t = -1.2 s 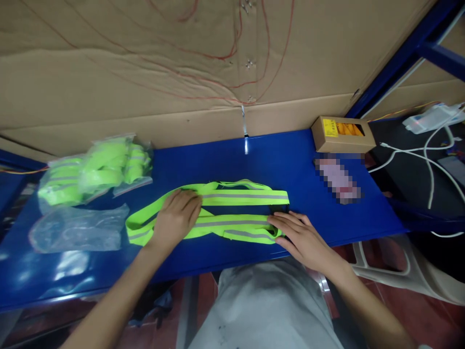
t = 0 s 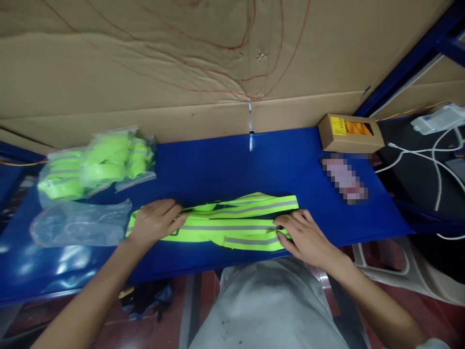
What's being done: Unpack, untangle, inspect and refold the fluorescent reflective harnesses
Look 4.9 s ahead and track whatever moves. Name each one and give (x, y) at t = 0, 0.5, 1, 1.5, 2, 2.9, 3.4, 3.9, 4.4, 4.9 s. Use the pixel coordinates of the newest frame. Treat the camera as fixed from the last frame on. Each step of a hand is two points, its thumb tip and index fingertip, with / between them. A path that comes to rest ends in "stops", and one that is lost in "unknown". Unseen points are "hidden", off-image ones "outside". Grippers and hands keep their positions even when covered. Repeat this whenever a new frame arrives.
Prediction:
fluorescent yellow-green reflective harness: (218, 222) (222, 234) (219, 221) (219, 214) (222, 212) (238, 191) (231, 202) (239, 206) (242, 199) (240, 202)
left hand: (185, 214)/(181, 214) (191, 266)/(193, 234) (186, 241)/(192, 227) (187, 234)/(193, 223) (168, 243)/(175, 223) (195, 166)/(197, 163) (215, 159)/(203, 152) (235, 158)/(226, 151) (244, 158)/(236, 151) (244, 157)/(236, 150)
right hand: (278, 233)/(271, 224) (284, 223)/(271, 210) (281, 221)/(273, 208) (247, 224)/(242, 197) (238, 225)/(238, 203) (266, 242)/(259, 212) (262, 259)/(241, 247) (262, 261)/(245, 255) (236, 250)/(251, 240) (241, 264)/(242, 255)

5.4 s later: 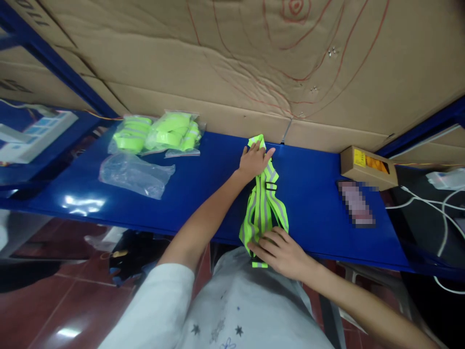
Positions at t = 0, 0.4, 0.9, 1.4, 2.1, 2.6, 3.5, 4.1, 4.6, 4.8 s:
fluorescent yellow-green reflective harness: (263, 201) (267, 198) (269, 198) (269, 196) (263, 196) (254, 195) (253, 190) (256, 189) (257, 182) (260, 180)
left hand: (273, 151)/(267, 154) (257, 198)/(248, 203) (255, 195)/(254, 178) (273, 224)/(282, 221) (273, 230)/(273, 220) (268, 220)/(261, 214) (265, 211)/(265, 209) (268, 208)/(265, 206) (269, 203)/(267, 203) (268, 198)/(268, 199)
right hand: (264, 250)/(249, 245) (264, 250)/(251, 242) (262, 251)/(251, 245) (260, 256)/(251, 250) (262, 261)/(254, 252) (258, 260)/(253, 255) (259, 239)/(250, 234) (262, 241)/(254, 235) (253, 226)/(247, 214) (254, 223)/(246, 208)

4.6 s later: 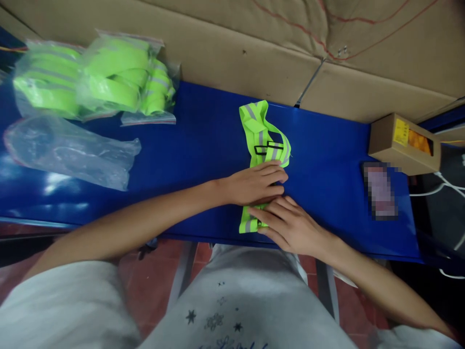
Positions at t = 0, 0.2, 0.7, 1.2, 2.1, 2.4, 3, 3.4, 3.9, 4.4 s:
fluorescent yellow-green reflective harness: (263, 167) (267, 164) (265, 164) (264, 168) (268, 194) (270, 194) (271, 194) (269, 193) stops
left hand: (277, 195)/(274, 193) (277, 187)/(275, 187) (280, 190)/(278, 184) (279, 201)/(290, 197) (282, 197)/(288, 189) (282, 195)/(288, 189) (282, 197)/(289, 188) (278, 193)/(286, 188) (276, 196)/(286, 186) (273, 184)/(282, 181)
right hand: (258, 230)/(250, 211) (259, 221)/(249, 204) (255, 230)/(255, 210) (260, 215)/(258, 214) (261, 232)/(251, 223) (249, 249)/(253, 221) (260, 220)/(273, 223) (260, 219)/(264, 215) (268, 208)/(251, 208) (268, 207)/(256, 205)

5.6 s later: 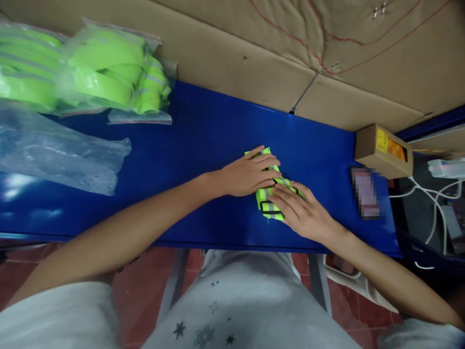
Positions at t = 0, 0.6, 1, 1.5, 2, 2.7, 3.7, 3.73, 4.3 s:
fluorescent yellow-green reflective harness: (272, 187) (270, 187) (265, 195) (262, 191) (262, 191) (270, 189) (269, 197) (268, 197) (272, 202)
left hand: (273, 182)/(280, 177) (271, 179)/(279, 173) (272, 182)/(272, 182) (254, 180)/(258, 177) (250, 189)/(252, 189) (256, 180)/(249, 172) (263, 194)/(278, 186) (264, 195)/(278, 186) (263, 185)/(270, 184)
right hand: (279, 210)/(268, 198) (279, 211)/(265, 207) (272, 213)/(258, 205) (274, 213)/(258, 204) (276, 214)/(259, 207) (280, 212)/(266, 205) (272, 221)/(259, 216) (272, 221)/(258, 216) (267, 206)/(254, 190)

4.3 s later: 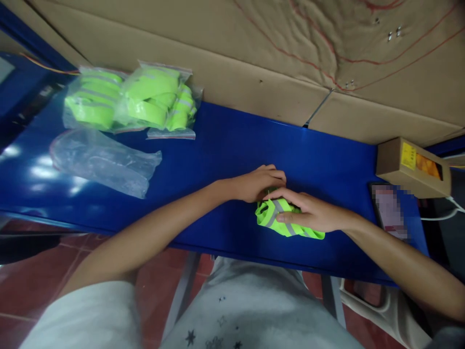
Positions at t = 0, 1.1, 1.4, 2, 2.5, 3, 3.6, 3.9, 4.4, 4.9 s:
fluorescent yellow-green reflective harness: (282, 215) (279, 200) (276, 203) (283, 200) (289, 190) (282, 183) (285, 188) (284, 190) (285, 196) (283, 198)
left hand: (274, 197)/(281, 196) (282, 163)/(275, 160) (271, 151)/(266, 145) (267, 135)/(262, 128) (266, 131)/(262, 123) (255, 119)/(250, 112) (254, 119)/(248, 112) (253, 116)/(247, 110) (245, 141)/(248, 130) (248, 131)/(250, 108)
right hand: (276, 219)/(264, 202) (286, 229)/(284, 190) (290, 247)/(275, 236) (293, 262)/(276, 244) (297, 248)/(290, 225) (299, 250)/(294, 225) (331, 270)/(313, 251) (313, 283)/(305, 253) (333, 240)/(316, 232) (254, 137)/(249, 122)

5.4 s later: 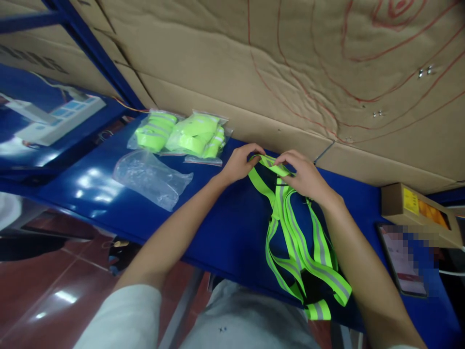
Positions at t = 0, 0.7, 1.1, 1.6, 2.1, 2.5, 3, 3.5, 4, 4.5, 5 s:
fluorescent yellow-green reflective harness: (294, 228) (294, 231) (294, 232) (294, 229) (292, 229) (290, 228) (290, 214) (284, 202) (288, 207) stops
left hand: (258, 158)/(264, 156) (254, 159)/(264, 153) (249, 163)/(263, 158) (277, 180)/(267, 179) (277, 171)/(274, 171) (275, 165)/(274, 165) (268, 176)/(270, 175) (258, 171)/(264, 171) (258, 171)/(267, 172) (254, 174)/(270, 168) (284, 244)/(275, 240)
right hand: (280, 174)/(274, 167) (271, 182)/(270, 185) (281, 174)/(270, 170) (283, 183)/(281, 181) (284, 183)/(278, 174) (287, 177)/(273, 177) (291, 183)/(287, 175) (277, 239)/(263, 219) (293, 267)/(274, 247) (313, 249)/(302, 234) (293, 261)/(286, 240)

